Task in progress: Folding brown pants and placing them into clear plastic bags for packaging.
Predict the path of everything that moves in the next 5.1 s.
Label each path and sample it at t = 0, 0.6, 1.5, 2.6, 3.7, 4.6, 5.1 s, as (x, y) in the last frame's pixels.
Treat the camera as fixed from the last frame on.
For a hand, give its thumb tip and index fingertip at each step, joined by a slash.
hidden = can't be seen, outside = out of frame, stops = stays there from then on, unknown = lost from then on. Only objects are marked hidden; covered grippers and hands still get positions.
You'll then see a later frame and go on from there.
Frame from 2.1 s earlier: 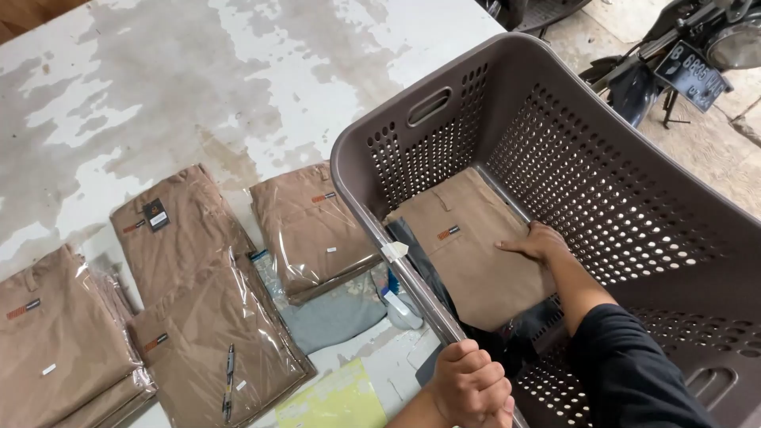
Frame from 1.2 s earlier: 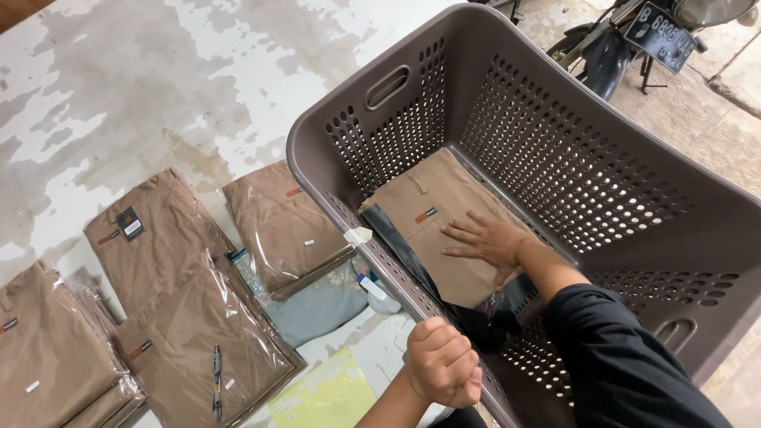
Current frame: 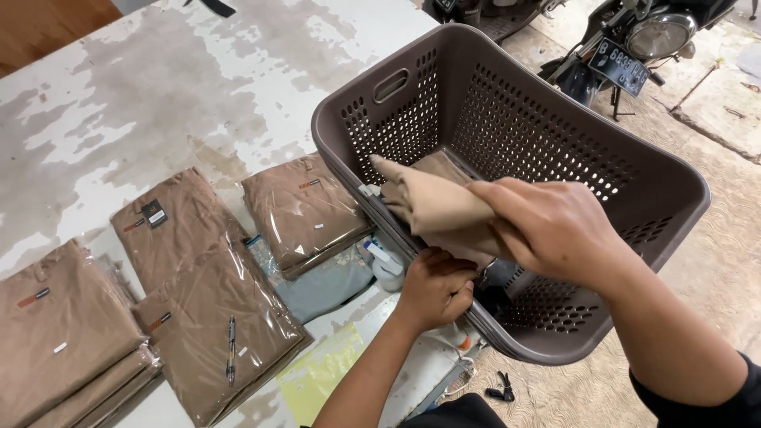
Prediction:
brown pants: (438, 204) outside outside outside outside outside outside
black pen: (231, 350) (231, 350) (231, 350) (231, 350) (231, 350) (235, 354) (353, 370)
left hand: (472, 279)/(476, 282) (351, 379)/(324, 344) outside outside outside outside outside
right hand: (502, 220)/(465, 189) outside outside outside outside (252, 366)/(248, 343) (368, 377)/(361, 373)

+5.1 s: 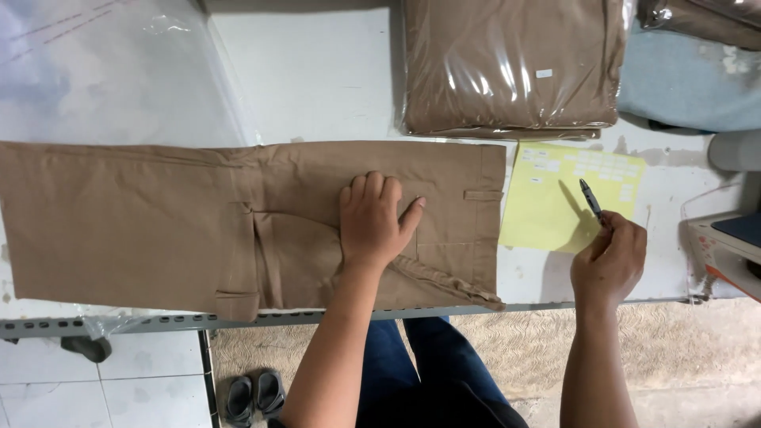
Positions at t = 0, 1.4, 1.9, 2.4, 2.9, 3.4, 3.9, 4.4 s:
brown pants: (268, 226) (258, 227) (278, 229) (284, 228) (283, 224) (271, 220) (265, 222) (272, 217)
black thread snips: hidden (625, 255) (625, 255) (611, 256) (601, 256) (586, 309) (433, 199) (435, 197)
left hand: (419, 204)/(394, 205) (403, 212)/(378, 190) (409, 212)/(395, 205) (410, 207)/(395, 205) (408, 191)/(396, 203) (401, 199)/(394, 202) (404, 201)/(419, 168) (404, 198)/(419, 167)
right hand: (610, 228)/(605, 217) (407, 295)/(408, 260) (531, 137)/(628, 98) (612, 180)/(644, 168) (581, 248)/(610, 240) (601, 328)/(580, 319) (441, 203)/(436, 187) (438, 202)/(441, 187)

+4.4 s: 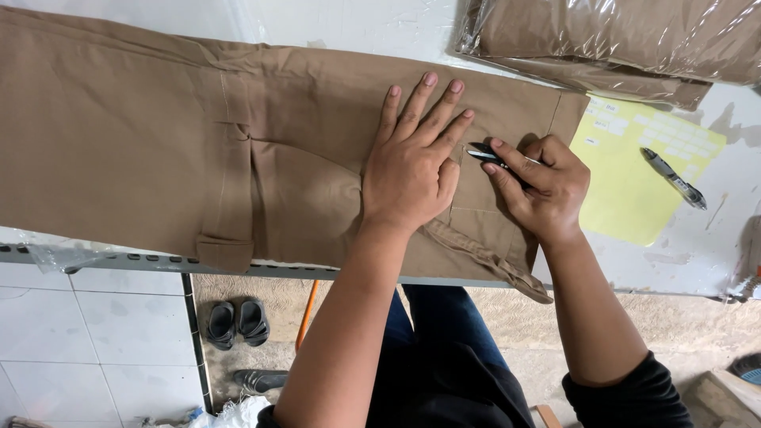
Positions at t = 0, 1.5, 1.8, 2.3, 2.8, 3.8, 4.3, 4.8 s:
brown pants: (274, 155) (278, 155) (280, 154) (282, 155) (284, 155) (292, 154) stops
black thread snips: (490, 156) (496, 154) (495, 154) (491, 152) (489, 151) (509, 144) (505, 156) (499, 163)
left hand: (447, 151)/(474, 111) (465, 160)/(475, 114) (456, 153)/(475, 115) (455, 152)/(476, 114) (451, 153)/(476, 115) (460, 146)/(460, 152) (463, 152)/(475, 146) (463, 148)/(462, 149)
right hand: (487, 161)/(496, 141) (489, 159)/(502, 138) (485, 155)/(496, 138) (483, 155)/(492, 136) (481, 155)/(494, 135) (502, 149)/(517, 128) (494, 162)/(508, 141) (490, 163)/(498, 145)

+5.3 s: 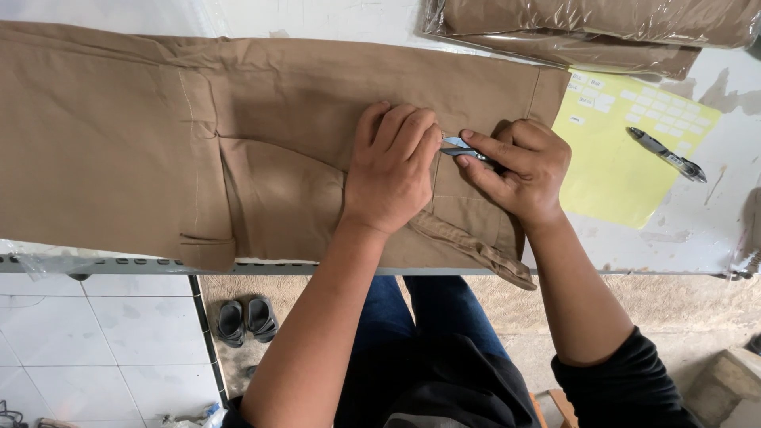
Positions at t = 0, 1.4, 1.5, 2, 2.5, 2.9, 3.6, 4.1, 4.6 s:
black thread snips: (466, 151) (471, 150) (466, 155) (458, 149) (458, 150) (460, 148) (473, 175) (448, 165) (450, 166)
left hand: (434, 133)/(433, 136) (431, 135)/(434, 142) (433, 132)/(430, 140) (427, 129)/(424, 140) (426, 130)/(422, 141) (424, 131)/(423, 139) (423, 129)/(417, 136) (418, 125)/(418, 135) (416, 126)/(417, 134)
right hand: (461, 152)/(464, 135) (467, 154)/(476, 134) (460, 158)/(469, 138) (458, 152)/(458, 139) (457, 149)/(458, 139) (460, 149)/(461, 137) (484, 171)/(466, 174) (451, 173)/(438, 171) (453, 174)/(439, 171)

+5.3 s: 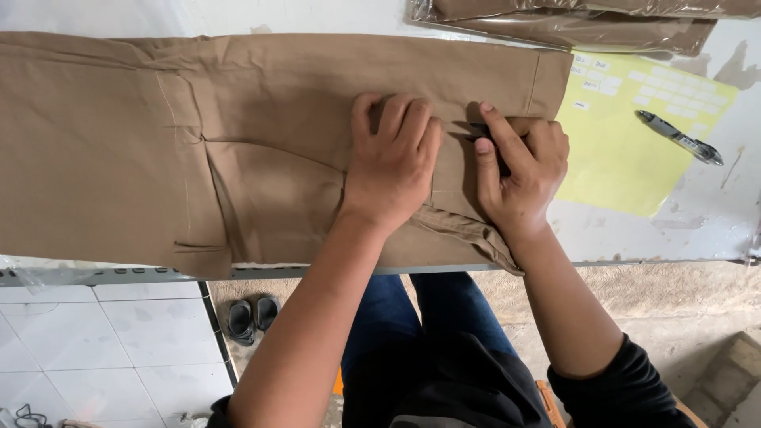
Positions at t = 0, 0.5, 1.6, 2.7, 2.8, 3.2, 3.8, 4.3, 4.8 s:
brown pants: (256, 149) (256, 149) (251, 144) (254, 156) (254, 156) (254, 156) (244, 159) (224, 180) (246, 175)
black thread snips: (479, 132) (466, 141) (501, 129) (578, 105) (506, 162) (500, 166) (491, 254) (458, 337) (551, 293)
left hand: (434, 124)/(430, 135) (413, 121)/(417, 137) (403, 119)/(406, 139) unknown
right hand: (483, 139)/(483, 107) (456, 146)/(459, 128) (502, 139)/(505, 113) (571, 93)/(547, 99) (475, 172)/(501, 155) (498, 177)/(507, 156) (480, 249)/(501, 255) (447, 308)/(455, 322) (518, 272)/(549, 302)

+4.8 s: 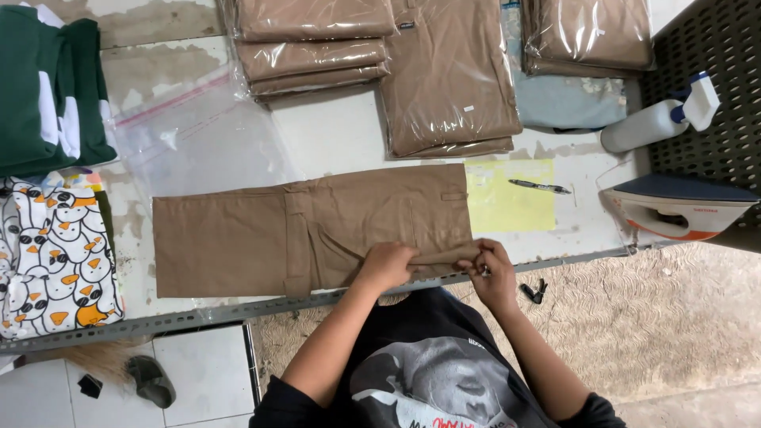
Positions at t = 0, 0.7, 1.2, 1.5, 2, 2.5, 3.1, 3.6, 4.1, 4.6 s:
brown pants: (319, 232) (303, 233) (271, 247) (269, 245) (271, 261) (281, 264) (266, 262) (282, 255) (278, 262) (274, 260)
black thread snips: (483, 269) (434, 211) (360, 301) (407, 231) (384, 264) (401, 288) (269, 316) (281, 314) (293, 320) (313, 278)
left hand: (417, 268)/(412, 263) (306, 233)/(294, 221) (311, 288)/(307, 287) (301, 293)/(293, 296) (308, 255)/(293, 225) (252, 249)/(254, 233) (224, 287)/(188, 228) (257, 335)/(260, 343) (254, 334)/(246, 326) (241, 324)/(217, 301)
right hand: (463, 262)/(483, 273) (401, 217)/(425, 217) (325, 285)/(345, 294) (372, 234)/(403, 237) (354, 264)/(378, 271) (390, 291)/(407, 295) (259, 335)/(275, 324) (280, 315)/(285, 317) (290, 328)/(295, 322) (292, 289)/(301, 292)

